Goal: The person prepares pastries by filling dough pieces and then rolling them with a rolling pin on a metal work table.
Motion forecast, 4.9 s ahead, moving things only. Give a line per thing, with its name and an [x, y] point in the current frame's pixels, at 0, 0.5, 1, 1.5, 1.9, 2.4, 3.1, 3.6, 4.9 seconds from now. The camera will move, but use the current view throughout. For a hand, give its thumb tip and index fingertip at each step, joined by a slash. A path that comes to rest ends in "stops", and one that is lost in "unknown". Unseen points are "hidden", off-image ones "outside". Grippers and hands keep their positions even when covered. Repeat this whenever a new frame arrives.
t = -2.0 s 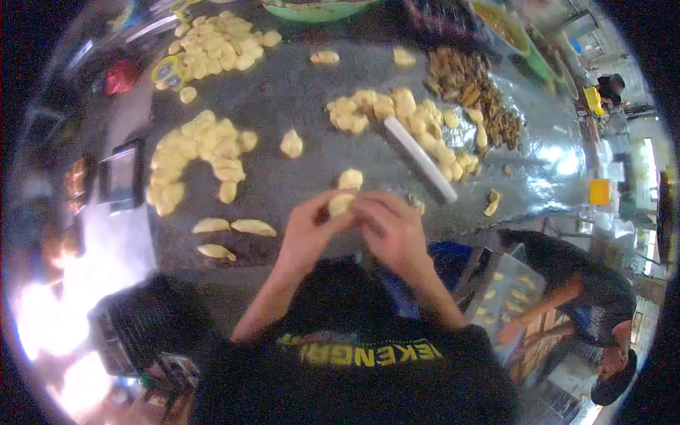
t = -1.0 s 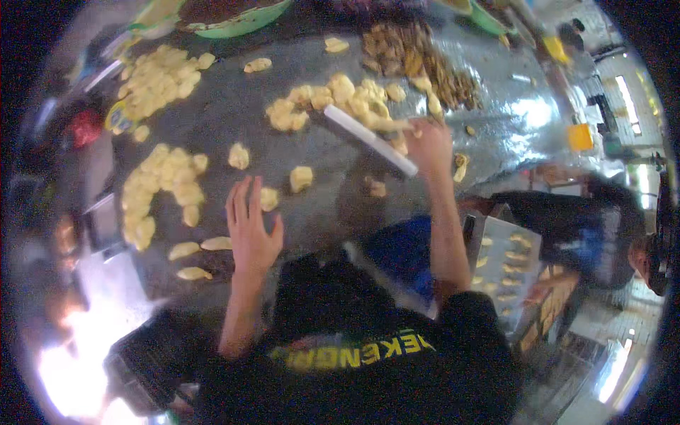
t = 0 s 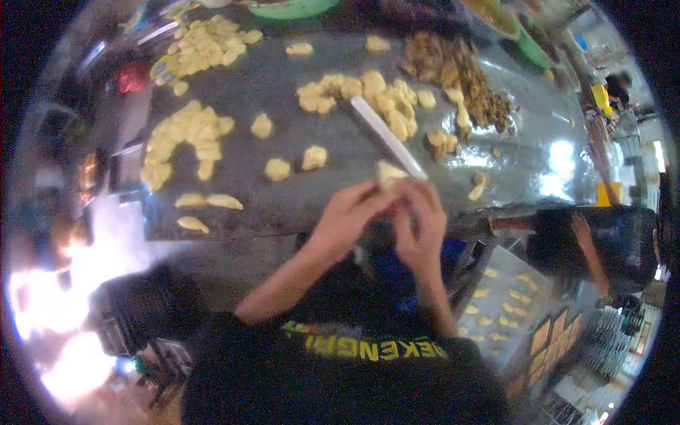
small dough ball: [277, 169] [277, 169] [277, 169] [288, 130] [281, 65] stops
small dough ball: [314, 158] [316, 156] [265, 90] [258, 86] stops
yellow pastry dough piece: [391, 175] [253, 192] [207, 189] [212, 187] [229, 173] [318, 205] [331, 70] hidden [364, 206]
left hand: [392, 198]/[398, 186] [256, 196]/[258, 188] [199, 193]/[198, 187] [205, 193]/[204, 185] [221, 176]/[227, 169] [311, 203]/[304, 170] [327, 144]/[287, 96] [220, 145]/[226, 134] [347, 196]/[362, 194]
right hand: [399, 204]/[401, 186] [316, 177]/[314, 151] [266, 95]/[260, 80] [279, 136]/[280, 124] [248, 135]/[241, 114] [318, 212]/[313, 200] [389, 50]/[338, 48] outside [472, 142]/[475, 132]

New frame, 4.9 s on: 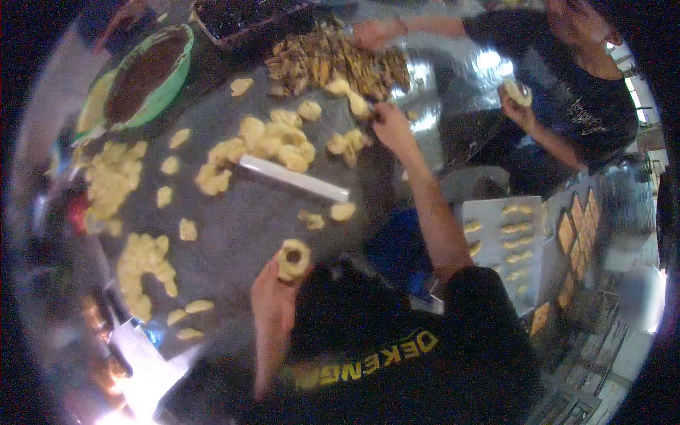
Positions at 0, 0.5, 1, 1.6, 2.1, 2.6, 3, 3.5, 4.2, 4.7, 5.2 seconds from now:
yellow pastry dough piece: [293, 259] [250, 235] [249, 249] [299, 286] [266, 256] [241, 255] [242, 259] [251, 271] [299, 305] [276, 291] [258, 268]
left hand: [272, 262]/[287, 248] [231, 234]/[246, 228] [238, 257]/[249, 242] [300, 288]/[302, 270] [265, 269]/[260, 252] [248, 266]/[245, 243] [240, 265]/[244, 250] [253, 276]/[259, 259] [295, 301]/[297, 293] [264, 295]/[271, 286] [242, 277]/[237, 271]
right hand: [375, 120]/[374, 108] [372, 128]/[370, 124] [269, 256]/[253, 251] [321, 303]/[310, 302] [318, 179]/[320, 173] [259, 257]/[247, 246] [282, 212]/[279, 204] [269, 297]/[247, 290] [313, 300]/[307, 288] [293, 275]/[290, 271] [282, 253]/[285, 249]

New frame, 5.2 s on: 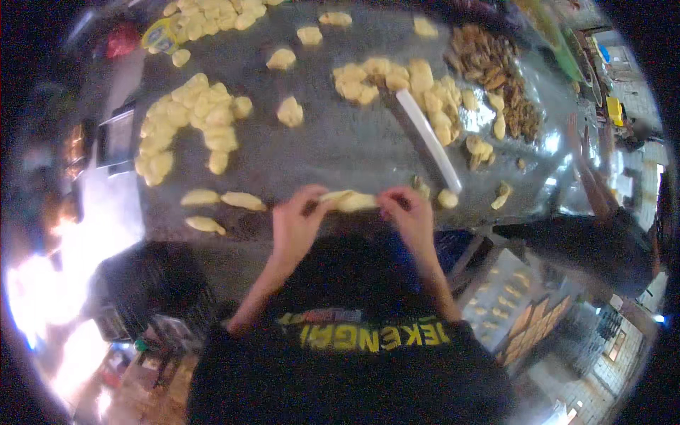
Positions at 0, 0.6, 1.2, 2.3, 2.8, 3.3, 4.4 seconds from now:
white rolling pin: [430, 140] [430, 140] [430, 140] [429, 140] [361, 189] [343, 187] [343, 187]
yellow pastry dough piece: [348, 201] [361, 216] [375, 220] [350, 191] [352, 200] stops
left hand: [328, 201]/[322, 190] [374, 232]/[365, 213] [369, 231]/[366, 222] [319, 202]/[325, 188] [316, 226]/[325, 207] [325, 186]/[317, 154] [322, 194]/[309, 163]
right hand: [380, 201]/[382, 199] [386, 222]/[383, 213] [384, 229]/[385, 218] [414, 176]/[428, 156] [402, 205]/[394, 186] [364, 182]/[365, 151] [384, 206]/[378, 179]

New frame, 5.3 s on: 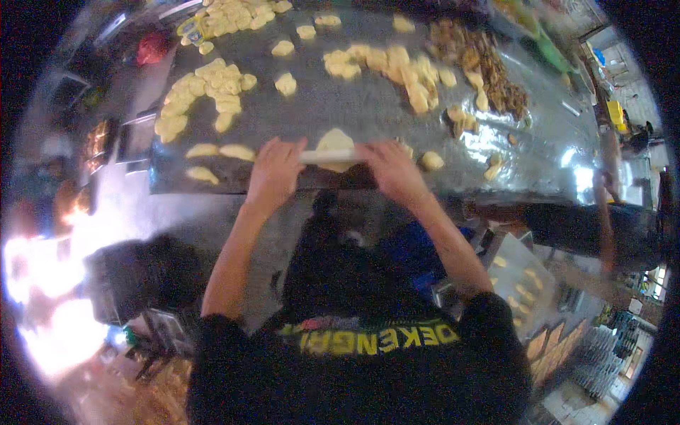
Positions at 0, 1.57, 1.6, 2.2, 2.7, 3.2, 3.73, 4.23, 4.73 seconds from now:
white rolling pin: [331, 156] [417, 116] stops
yellow pastry dough piece: [336, 149] [337, 145] [337, 145] [335, 119] [289, 114] [253, 129] stops
yellow pastry dough piece: [286, 84] [286, 84] [286, 84] [286, 84] [286, 84] [286, 84] [301, 99] [340, 132] outside
left hand: [298, 164]/[303, 142] [319, 152]/[312, 142] [320, 149]/[312, 138] [284, 82]/[255, 63] [214, 158]/[191, 139] [192, 153]/[174, 142] [296, 101]/[291, 86] [357, 120]/[357, 109] [281, 80]/[268, 58]
right hand: [377, 164]/[362, 146] [363, 152]/[366, 142] [365, 148]/[369, 138] [357, 109]/[360, 96] [300, 119]/[299, 107] [299, 89]/[300, 76] [310, 105]/[309, 96] [366, 118]/[346, 114] outside

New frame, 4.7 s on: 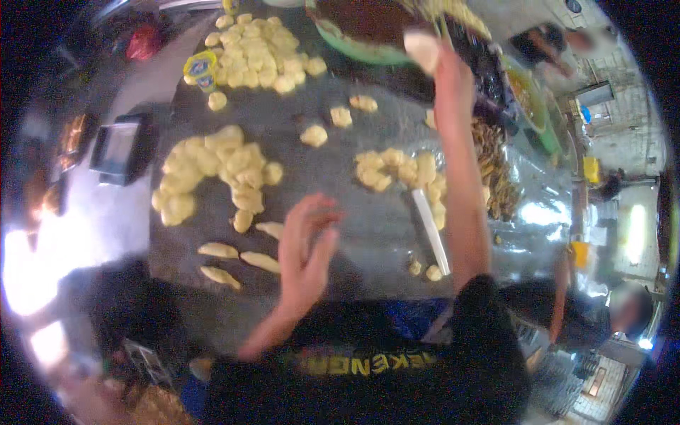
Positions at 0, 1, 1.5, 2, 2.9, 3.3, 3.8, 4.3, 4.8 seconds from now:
yellow pastry dough piece: [422, 50] [328, 212] [369, 287] [374, 288] [355, 253] [357, 252] [378, 270] [404, 297] [410, 301]
left hand: [345, 237]/[328, 196] [311, 231]/[322, 224] [356, 279]/[363, 279] [366, 274]/[375, 274] [343, 234]/[353, 236] [345, 234]/[354, 236] [368, 258]/[376, 255] [404, 295]/[406, 286] [407, 299]/[408, 292]
right hand: [440, 50]/[430, 52] [347, 181]/[334, 188] [380, 293]/[374, 282] [485, 221]/[485, 214] [503, 176]/[505, 176] [505, 185]/[502, 186] [458, 255]/[463, 250] [423, 308]/[420, 307] [418, 325]/[422, 323]

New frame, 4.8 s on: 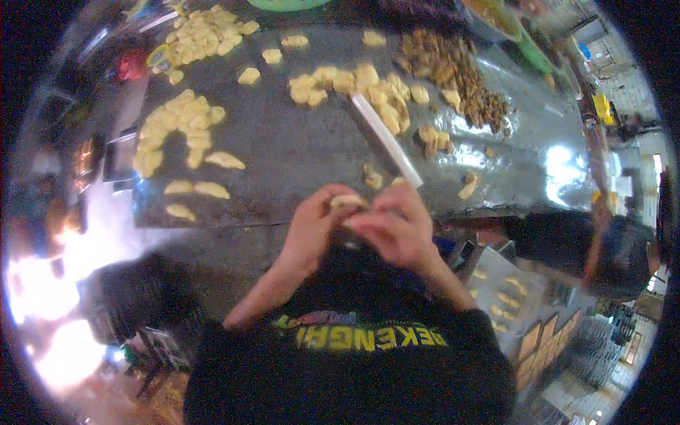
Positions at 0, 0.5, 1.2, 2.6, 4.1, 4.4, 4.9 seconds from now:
white rolling pin: [388, 138] [388, 138] [388, 138] [384, 138] [309, 153] [305, 172] [310, 171]
yellow pastry dough piece: [347, 204] [323, 196] [314, 200] [304, 183] stops
left hand: [346, 203]/[352, 199] [330, 200]/[330, 192] [300, 205]/[304, 191] [287, 210]/[278, 189] [282, 130]/[270, 103] [278, 178]/[277, 164] [285, 158]/[276, 129]
right hand: [360, 231]/[356, 222] [339, 203]/[345, 197] [342, 197]/[343, 193] [392, 163]/[398, 146] [339, 159]/[331, 140] [338, 179]/[329, 163] [335, 163]/[347, 135]

